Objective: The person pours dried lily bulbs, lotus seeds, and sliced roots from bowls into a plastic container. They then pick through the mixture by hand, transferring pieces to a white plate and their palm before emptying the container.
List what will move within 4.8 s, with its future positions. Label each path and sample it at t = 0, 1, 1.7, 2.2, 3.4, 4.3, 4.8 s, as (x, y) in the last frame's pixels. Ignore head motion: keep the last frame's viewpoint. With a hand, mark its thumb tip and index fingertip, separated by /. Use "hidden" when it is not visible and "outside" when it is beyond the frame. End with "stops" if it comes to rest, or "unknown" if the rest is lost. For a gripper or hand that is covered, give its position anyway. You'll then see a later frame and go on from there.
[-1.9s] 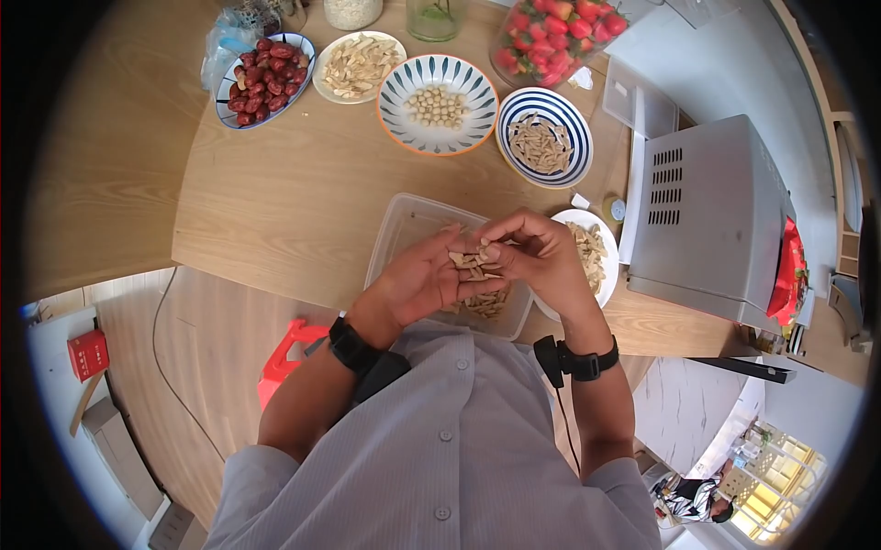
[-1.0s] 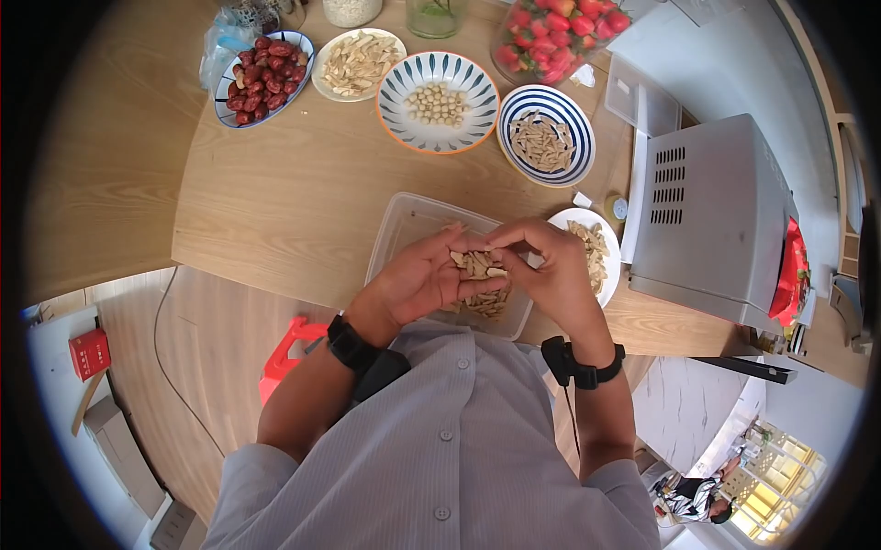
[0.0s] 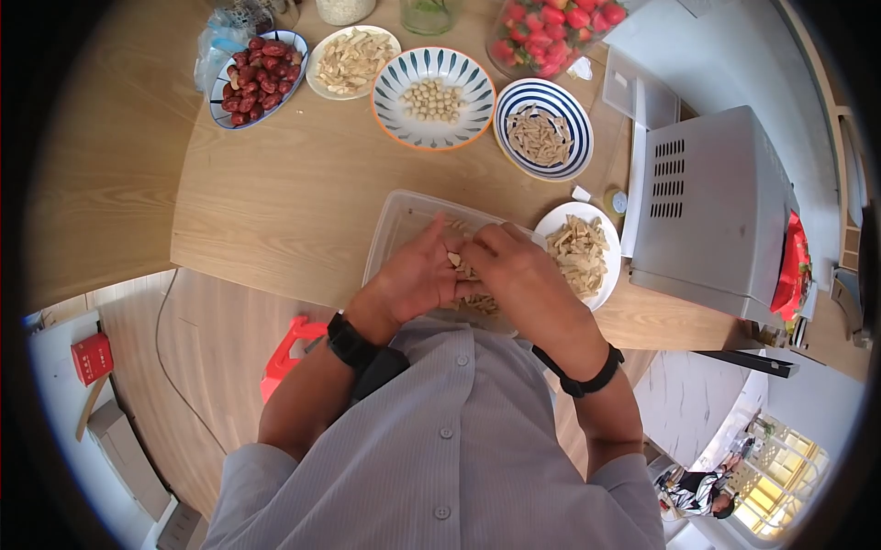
handful of dried root slices: (461, 264) (475, 258) (469, 243) (461, 259) hidden (470, 243) (473, 228)
left hand: (438, 212)/(483, 243) (469, 233)/(491, 239) (434, 196)/(493, 219) (426, 197)/(488, 220) (434, 204)/(482, 221) (438, 196)/(496, 220) (430, 183)/(494, 205)
right hand: (482, 269)/(459, 245) (506, 250)/(495, 233) (526, 183)/(517, 164) (473, 265)/(462, 243) (461, 265)/(452, 241) (539, 167)/(536, 156) (535, 178)/(527, 159)

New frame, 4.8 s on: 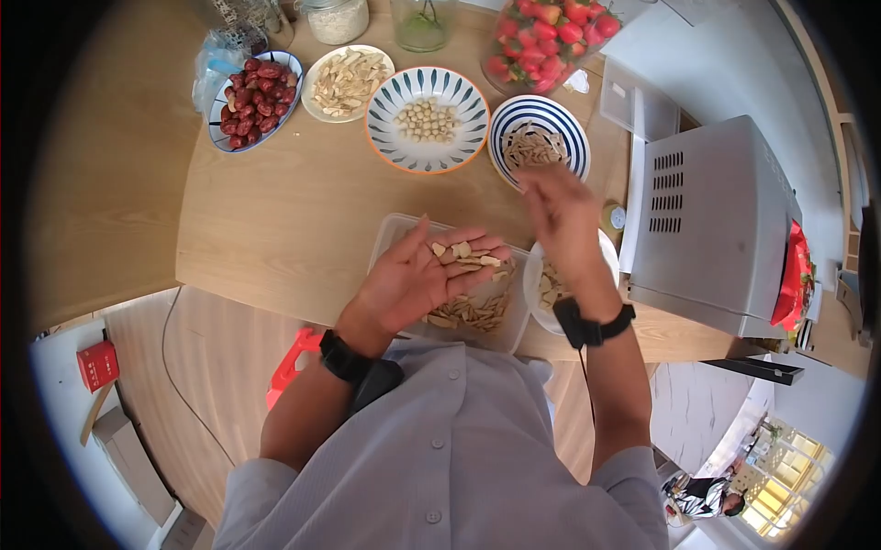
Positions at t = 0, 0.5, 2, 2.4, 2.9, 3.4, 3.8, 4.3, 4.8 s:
handful of dried root slices: (465, 254) (448, 256) (444, 262) (452, 263) (437, 266) (465, 263) (574, 272) (597, 282) hidden
left hand: (422, 211)/(486, 230) (421, 221)/(476, 238) (427, 229)/(469, 249) (440, 230)/(486, 248) (428, 238)/(460, 252) (459, 229)/(505, 248) (589, 246)/(595, 274) (611, 241)/(601, 267) (584, 230)/(595, 258)
right hand: (528, 201)/(519, 183) (477, 288)/(471, 273) (472, 277)/(461, 262) (566, 248)/(565, 237) (560, 167)/(559, 161) (592, 172)/(589, 156) (662, 278)/(661, 270) (635, 299)/(635, 291) (623, 300)/(625, 288)

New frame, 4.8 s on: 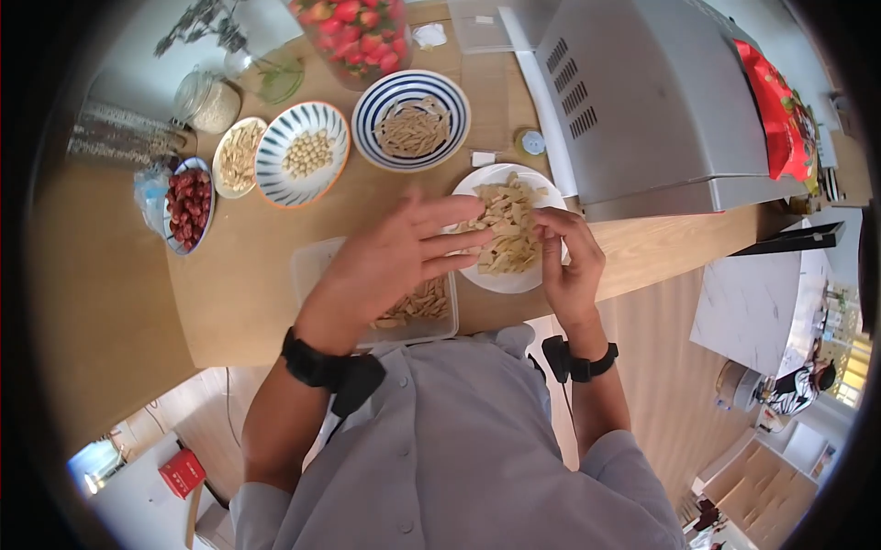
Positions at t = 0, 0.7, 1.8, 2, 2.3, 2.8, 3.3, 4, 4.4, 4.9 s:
handful of dried root slices: hidden hidden (389, 300) (352, 313) (358, 309) (356, 297) stops
left hand: (404, 185)/(468, 202) (263, 292)/(300, 269) (296, 282)/(330, 261) (327, 278)/(359, 268) (337, 270)/(364, 271) (335, 268)/(365, 262) (333, 261)/(370, 261) (323, 261)/(371, 256) stops
right hand: (548, 229)/(537, 216) (406, 302)/(367, 294) (398, 306)/(387, 299) (362, 321)/(340, 310) (364, 319)/(328, 306) (356, 310)/(337, 295) (358, 293)/(346, 281) (364, 308)/(338, 289) (361, 299)/(347, 289) (360, 291)/(341, 283)

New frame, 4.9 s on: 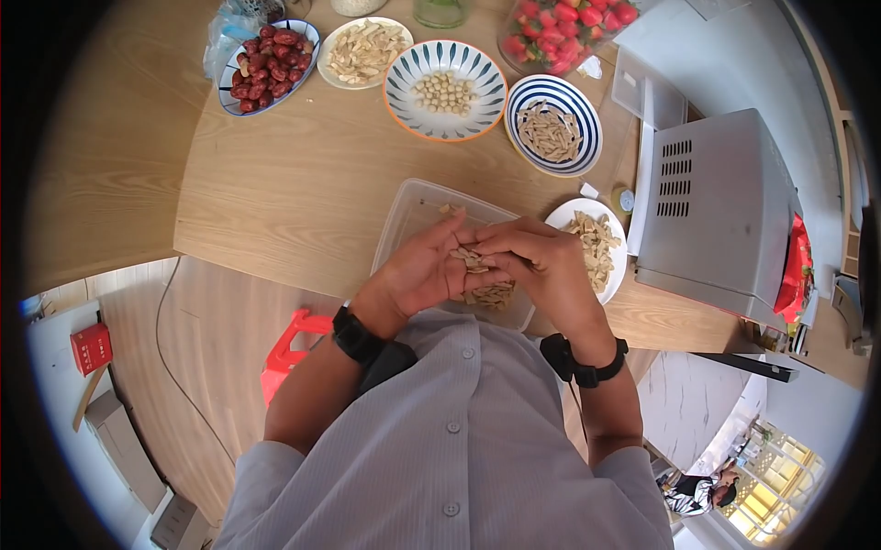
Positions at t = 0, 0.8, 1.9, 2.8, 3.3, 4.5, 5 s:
handful of dried root slices: (472, 258) (467, 251) hidden (488, 248) (486, 257) (573, 247) hidden
left hand: (457, 205)/(501, 232) (457, 195)/(513, 224) (430, 186)/(498, 212) (441, 179)/(513, 211) (440, 185)/(508, 219) (578, 181)/(596, 225) (624, 193)/(632, 228)
right hand: (495, 258)/(485, 242) (557, 136)/(554, 128) (479, 247)/(473, 229) (521, 224)/(518, 209) (510, 259)/(490, 238) (657, 209)/(658, 201) (637, 274)/(641, 263)

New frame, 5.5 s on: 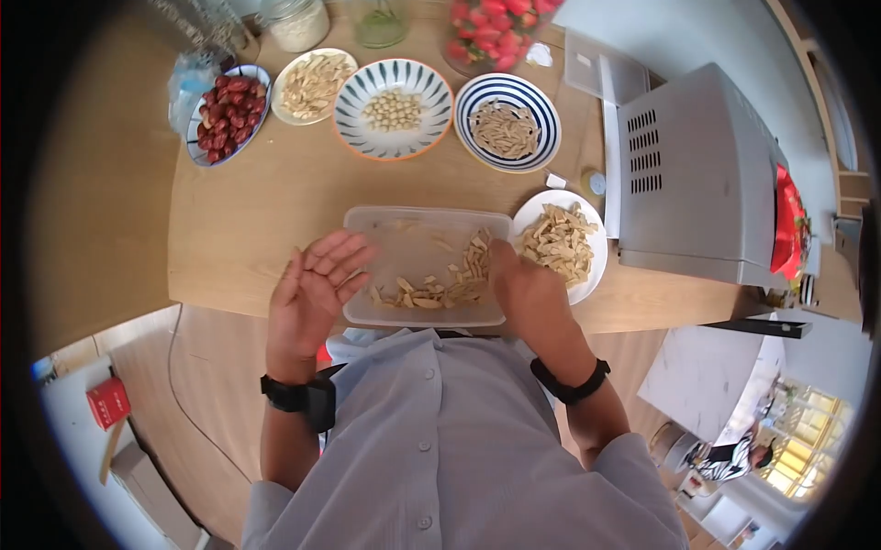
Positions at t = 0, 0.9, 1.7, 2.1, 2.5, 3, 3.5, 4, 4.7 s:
left hand: (289, 247)/(342, 228) (315, 239)/(366, 215) (422, 219)/(449, 230) (410, 216)/(458, 220) (411, 215)/(463, 227) (412, 216)/(460, 228) (421, 216)/(464, 232) (418, 210)/(478, 235) unknown
right hand: (496, 276)/(500, 244) (471, 259)/(455, 244) (457, 266)/(429, 244) (440, 275)/(418, 249) (442, 276)/(427, 259) (439, 270)/(425, 257) (445, 262)/(431, 250) (459, 228)/(458, 218) (507, 134)/(502, 121)

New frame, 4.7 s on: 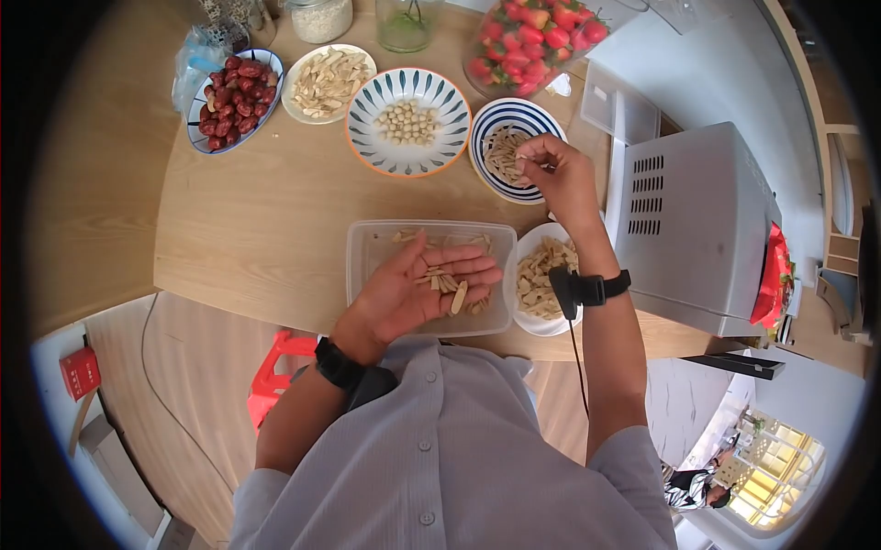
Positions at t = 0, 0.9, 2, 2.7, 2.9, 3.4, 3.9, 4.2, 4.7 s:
handful of dried root slices: hidden (450, 275) (457, 275) (525, 163) (538, 155) hidden hidden hidden hidden
right hand: (521, 165)/(519, 152) (537, 284)/(537, 269) (580, 287)/(579, 276) (479, 316)/(470, 298) (461, 304)/(455, 281) (448, 290)/(436, 261) (447, 302)/(432, 288) (459, 291)/(443, 273) (450, 297)/(437, 256)

